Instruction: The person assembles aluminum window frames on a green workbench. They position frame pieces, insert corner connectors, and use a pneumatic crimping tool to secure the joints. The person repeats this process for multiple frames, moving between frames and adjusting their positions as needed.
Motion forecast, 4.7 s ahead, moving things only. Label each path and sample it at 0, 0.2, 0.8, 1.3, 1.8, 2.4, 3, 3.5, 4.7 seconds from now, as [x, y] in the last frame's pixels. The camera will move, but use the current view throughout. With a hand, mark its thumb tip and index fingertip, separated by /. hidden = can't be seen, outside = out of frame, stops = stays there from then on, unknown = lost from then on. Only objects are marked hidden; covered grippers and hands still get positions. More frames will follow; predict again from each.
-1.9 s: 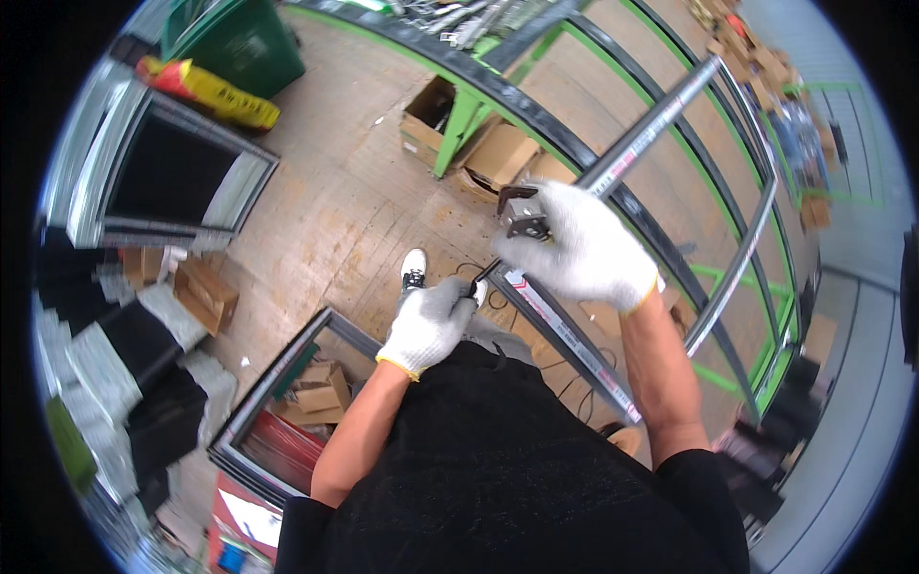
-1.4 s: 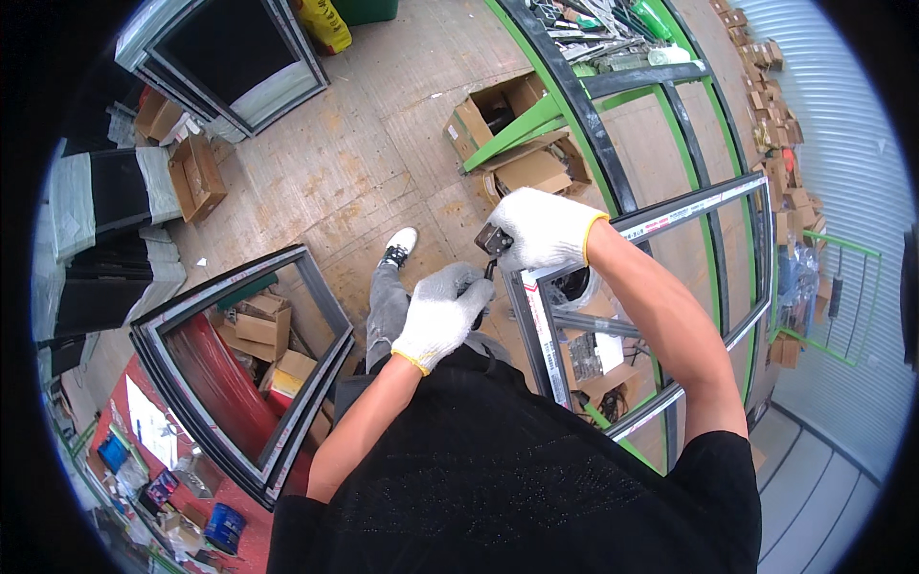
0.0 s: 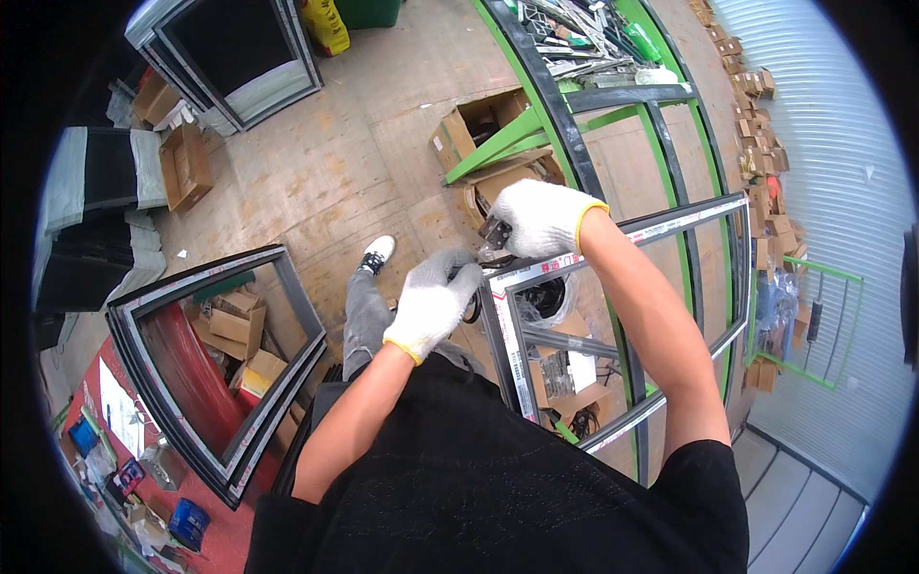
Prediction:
gray window frame with printed white tape: [632, 316] [632, 316] [632, 316] [632, 316] [632, 316] [612, 336] [607, 312] [614, 316] [644, 248]
yellow and black cutting pliers: [495, 237] [506, 237] [501, 232] [510, 224] [554, 375] [437, 344] [495, 452] [490, 449] [466, 346]
black rubber sealing strip: [490, 265] [494, 264] [489, 265] [487, 266] [454, 293] [452, 326] [471, 346] [480, 351] [447, 267]
left hand: [474, 269]/[471, 268] [475, 267]/[473, 257] [493, 262]/[480, 260] [493, 264]/[473, 261] [460, 270]/[466, 272] [448, 300]/[447, 297] [444, 212]/[444, 212] [446, 204]/[450, 206] [464, 238]/[463, 249]
right hand: [509, 249]/[505, 234] [524, 254]/[514, 236] [511, 266]/[514, 236] [515, 259]/[530, 234] [538, 361]/[549, 351] [453, 319]/[453, 317] [511, 437]/[505, 440] [516, 449]/[507, 444] [465, 325]/[466, 328]

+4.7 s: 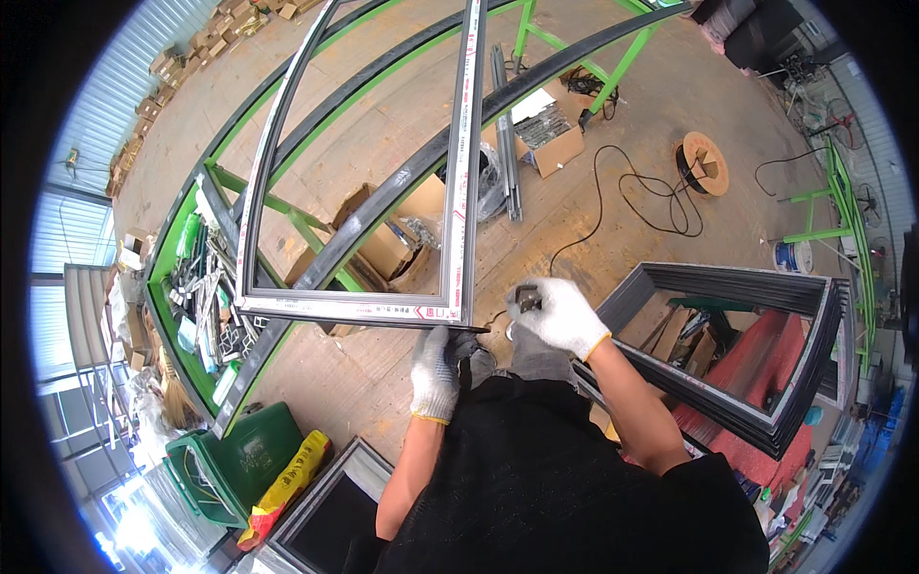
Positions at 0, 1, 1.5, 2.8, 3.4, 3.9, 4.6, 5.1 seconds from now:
gray window frame with printed white tape: [370, 151] [383, 146] [375, 152] [392, 123] [359, 151] stops
yellow and black cutting pliers: [528, 301] [548, 258] [563, 194] [528, 188] [505, 291] [444, 290] [441, 300] [448, 304]
black rubber sealing strip: [465, 329] [465, 341] [457, 358] [436, 319] [445, 324] [425, 314] [413, 317] [412, 311]
left hand: [435, 327]/[446, 317] [438, 350]/[426, 345] [409, 372]/[413, 365] [387, 316]/[398, 307] [412, 318]/[417, 307] [416, 326]/[411, 316] [412, 330]/[412, 323] [407, 321]/[414, 317]
right hand: [509, 312]/[513, 304] [544, 250]/[516, 221] [564, 199]/[550, 191] [523, 208]/[500, 189] [528, 314]/[502, 298] [470, 278]/[435, 281] [465, 286]/[432, 291] [471, 302]/[466, 302]

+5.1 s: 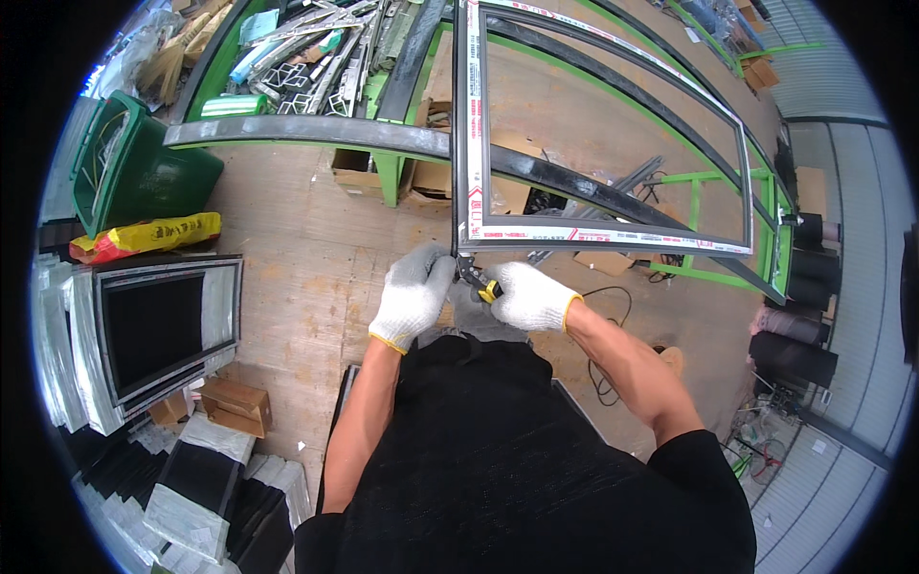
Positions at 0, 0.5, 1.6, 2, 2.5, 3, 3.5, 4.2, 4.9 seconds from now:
yellow and black cutting pliers: [481, 283] [575, 207] [427, 257] [428, 256] [428, 246] [432, 246] [439, 242] [428, 202] [488, 179]
black rubber sealing strip: [455, 255] [456, 263] [455, 263] [457, 257] [466, 246] [462, 244] [473, 248] [473, 247] [457, 266]
left hand: [446, 259]/[447, 259] [457, 286]/[451, 281] [474, 267]/[468, 272] [475, 264]/[470, 266] [484, 252]/[481, 256] [468, 251]/[471, 252] [460, 249]/[464, 249] [450, 231]/[446, 234] [420, 245]/[424, 245]
right hand: [501, 304]/[492, 297] [581, 228]/[571, 199] [446, 239]/[429, 232] [459, 252]/[443, 240] [462, 239]/[440, 225] [462, 240]/[437, 228] [454, 227]/[440, 219] [452, 189]/[428, 185] [504, 190]/[481, 179]

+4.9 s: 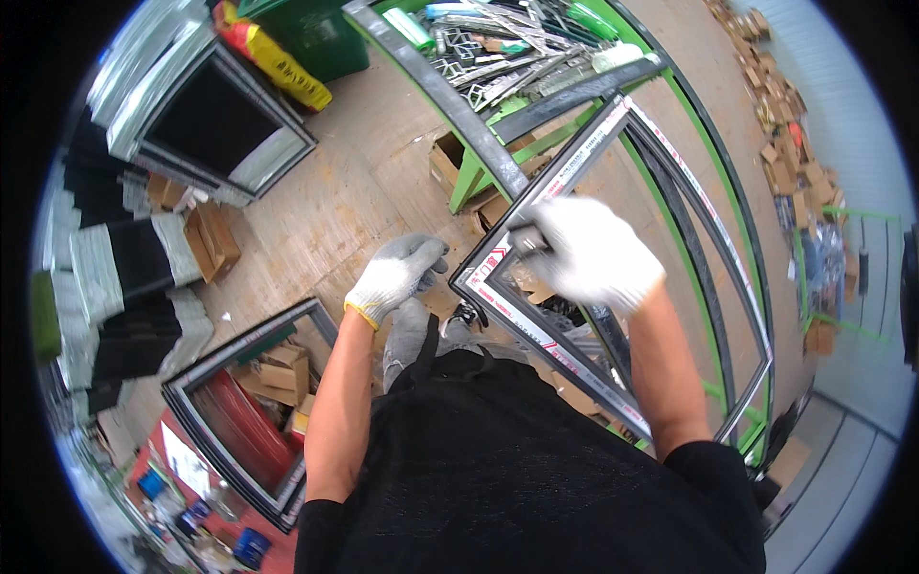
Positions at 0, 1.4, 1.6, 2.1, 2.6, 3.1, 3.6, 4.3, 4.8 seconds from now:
gray window frame with printed white tape: [625, 273] [593, 293] [581, 278] [590, 278] [596, 282] [614, 311] [622, 329] [621, 326] [633, 333]
yellow and black cutting pliers: [528, 238] [483, 371] [538, 413] [500, 382] [507, 408] [548, 396] [610, 459] [600, 446] [578, 435]
black rubber sealing strip: [452, 288] [450, 323] [466, 321] [484, 340] [544, 398] [568, 398] [610, 436] [604, 427] [600, 431]
left hand: [439, 247]/[444, 252] [384, 269]/[386, 265] [347, 219]/[356, 218] [329, 191]/[343, 189] [497, 138]/[515, 128] [534, 366]/[543, 341] [510, 343]/[524, 321] [513, 348]/[525, 324] [517, 353]/[536, 327]
right hand: [533, 257]/[523, 234] [486, 347]/[501, 353] [554, 398]/[562, 399] [528, 369]/[534, 367] [530, 394]/[526, 390] [559, 384]/[560, 384] [628, 453]/[622, 448] [620, 441]/[615, 438] [591, 427]/[589, 421]

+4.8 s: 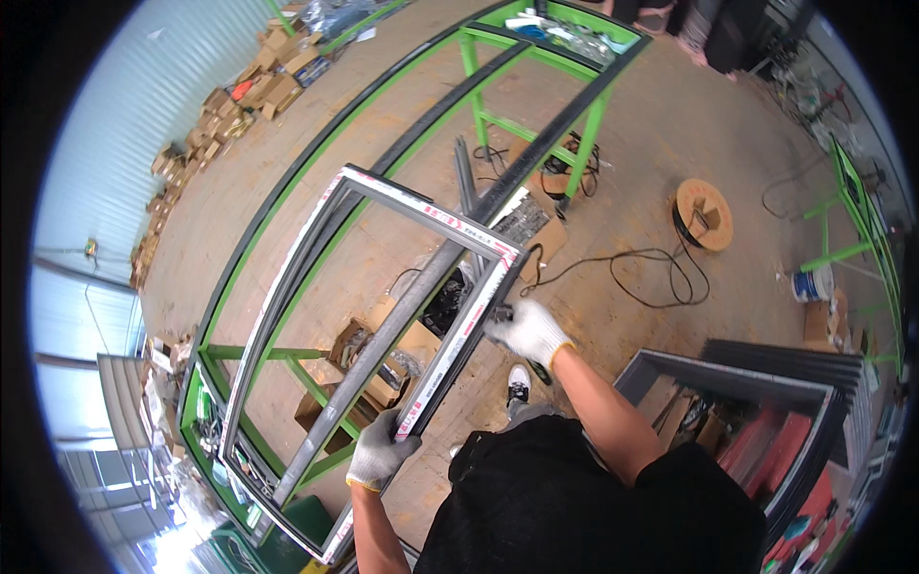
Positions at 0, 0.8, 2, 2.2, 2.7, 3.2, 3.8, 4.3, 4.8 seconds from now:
gray window frame with printed white tape: [359, 344] [345, 340] [363, 327] [365, 332] [338, 334] stops
yellow and black cutting pliers: [510, 327] [541, 362] [501, 485] [492, 480] [445, 468] [433, 467] [438, 464] [445, 481] [352, 464]
black rubber sealing strip: [503, 297] [460, 406] [423, 471] [427, 465] [405, 473] [400, 473] [402, 469] [414, 465] [402, 462]
left hand: [414, 441]/[399, 418] [382, 421]/[400, 423] [382, 463]/[401, 458] [383, 466]/[401, 460] [402, 481]/[407, 466] [401, 487]/[401, 473] [399, 480]/[404, 469] [418, 481]/[420, 471] [420, 476]/[425, 468]
right hand: [490, 321]/[494, 315] [538, 379]/[533, 357] [483, 487]/[477, 478] [492, 503]/[481, 483] [471, 475]/[458, 460] [452, 469]/[435, 453] [453, 467]/[448, 459] [469, 494]/[432, 471] [362, 470]/[356, 459]

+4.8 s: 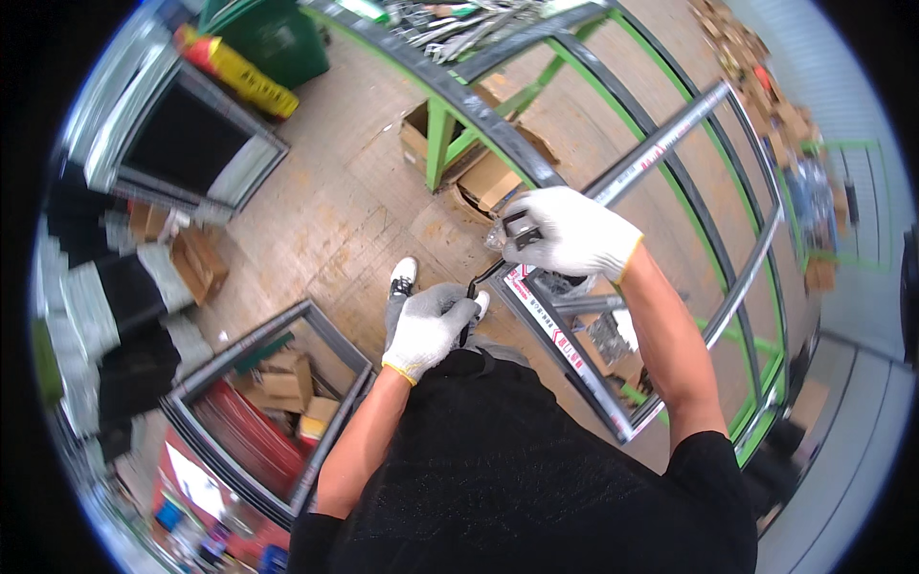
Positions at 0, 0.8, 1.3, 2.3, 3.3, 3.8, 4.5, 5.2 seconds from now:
gray window frame with printed white tape: [661, 251] [661, 251] [661, 251] [661, 251] [661, 251] [661, 251] [654, 276] [648, 272]
yellow and black cutting pliers: [514, 232] [486, 244] [483, 256] [502, 220] [501, 226] [610, 271] [482, 368] [537, 374]
black rubber sealing strip: [482, 277] [498, 278] [495, 280] [507, 259] [502, 266] [480, 295] [488, 301] [529, 344]
left hand: [471, 307]/[469, 302] [505, 296]/[505, 298] [504, 295]/[500, 304] [485, 268]/[485, 261] [504, 255]/[490, 257] [485, 239]/[481, 245] [476, 282]/[473, 276] [479, 287]/[477, 281]
right hand: [511, 252]/[516, 237] [510, 264]/[507, 246] [506, 265]/[502, 248] [518, 231]/[517, 217] [517, 250]/[516, 222] [599, 285]/[592, 265] [467, 346]/[473, 344] [546, 351]/[549, 360]

